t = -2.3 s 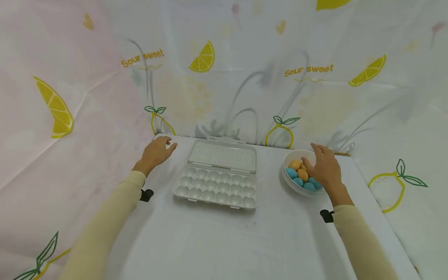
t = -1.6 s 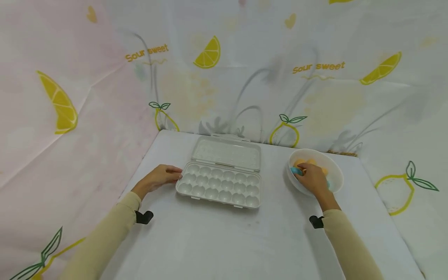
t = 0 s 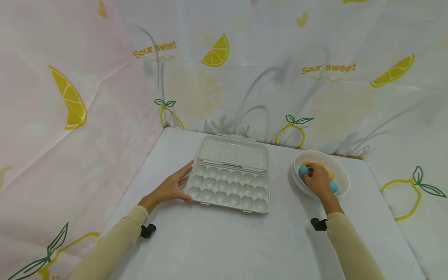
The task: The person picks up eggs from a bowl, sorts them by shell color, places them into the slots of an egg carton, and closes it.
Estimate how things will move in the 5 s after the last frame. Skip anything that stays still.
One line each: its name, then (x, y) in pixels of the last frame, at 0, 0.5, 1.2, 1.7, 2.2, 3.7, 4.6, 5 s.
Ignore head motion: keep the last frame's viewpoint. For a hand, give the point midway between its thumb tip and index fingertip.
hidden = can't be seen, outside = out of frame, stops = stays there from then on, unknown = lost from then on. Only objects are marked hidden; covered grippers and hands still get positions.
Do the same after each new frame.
blue egg: (304, 170) (306, 164) (279, 163) (265, 172) (261, 177) stops
right hand: (301, 169) (303, 163) (276, 162) (262, 172) (258, 177) (280, 164) (300, 172) (298, 175)

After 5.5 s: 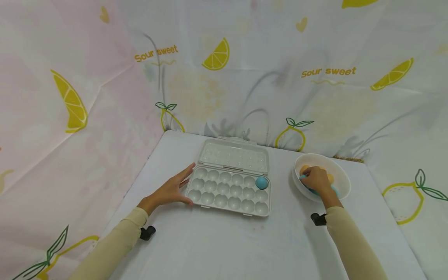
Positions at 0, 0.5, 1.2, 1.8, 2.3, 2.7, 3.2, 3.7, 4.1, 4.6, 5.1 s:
blue egg: (304, 178) (306, 168) (282, 162) (258, 171) (251, 176) (249, 178) stops
blue egg: (335, 191) (335, 191) (335, 191) (335, 191) (335, 191) (335, 191) (335, 191) (335, 191) (331, 190) (327, 190) (323, 190)
right hand: (299, 176) (300, 166) (275, 161) (251, 171) (245, 176) (243, 179) (243, 179) (276, 164) (312, 175) (323, 189) (322, 188)

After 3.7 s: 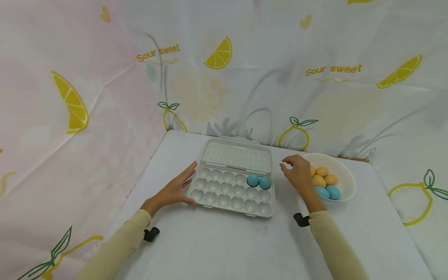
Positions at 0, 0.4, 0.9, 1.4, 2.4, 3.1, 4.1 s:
blue egg: (333, 192) (332, 191) (330, 190) (328, 190) (324, 173) (282, 166) (243, 175)
right hand: (279, 164) (316, 175) (328, 189) (326, 188) (319, 172) (276, 166) (237, 176)

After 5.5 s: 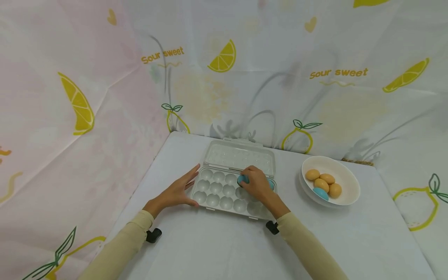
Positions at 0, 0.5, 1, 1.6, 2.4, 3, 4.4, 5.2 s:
blue egg: (321, 194) (321, 194) (321, 194) (320, 191) (320, 189) (321, 180) (278, 166) (248, 169)
right hand: (237, 178) (279, 165) (317, 182) (316, 191) (317, 189) (316, 178) (273, 165) (243, 168)

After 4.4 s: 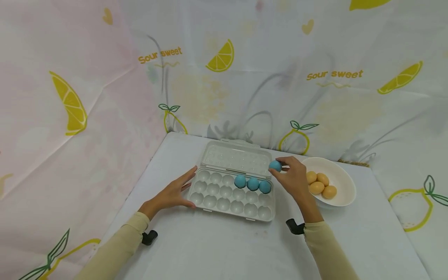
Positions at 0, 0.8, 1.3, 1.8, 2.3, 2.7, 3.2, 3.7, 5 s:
blue egg: (275, 166) (246, 169) (232, 175) (228, 179) stops
right hand: (270, 165) (240, 169) (225, 175) (221, 179) (221, 180) (221, 180) (226, 177) (249, 170) (322, 168)

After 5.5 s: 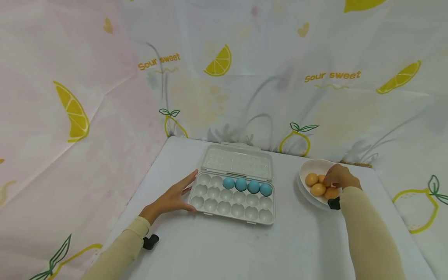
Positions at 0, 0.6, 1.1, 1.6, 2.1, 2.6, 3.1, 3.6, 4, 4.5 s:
light brown egg: (323, 180) (323, 178) (329, 175) (326, 170) (311, 166) (287, 179) (273, 191) (270, 198) (267, 201) (265, 201)
right hand: (326, 183) (320, 180) (323, 176) (321, 169) (304, 165) (281, 178) (268, 190) (264, 199) (260, 202) (260, 202)

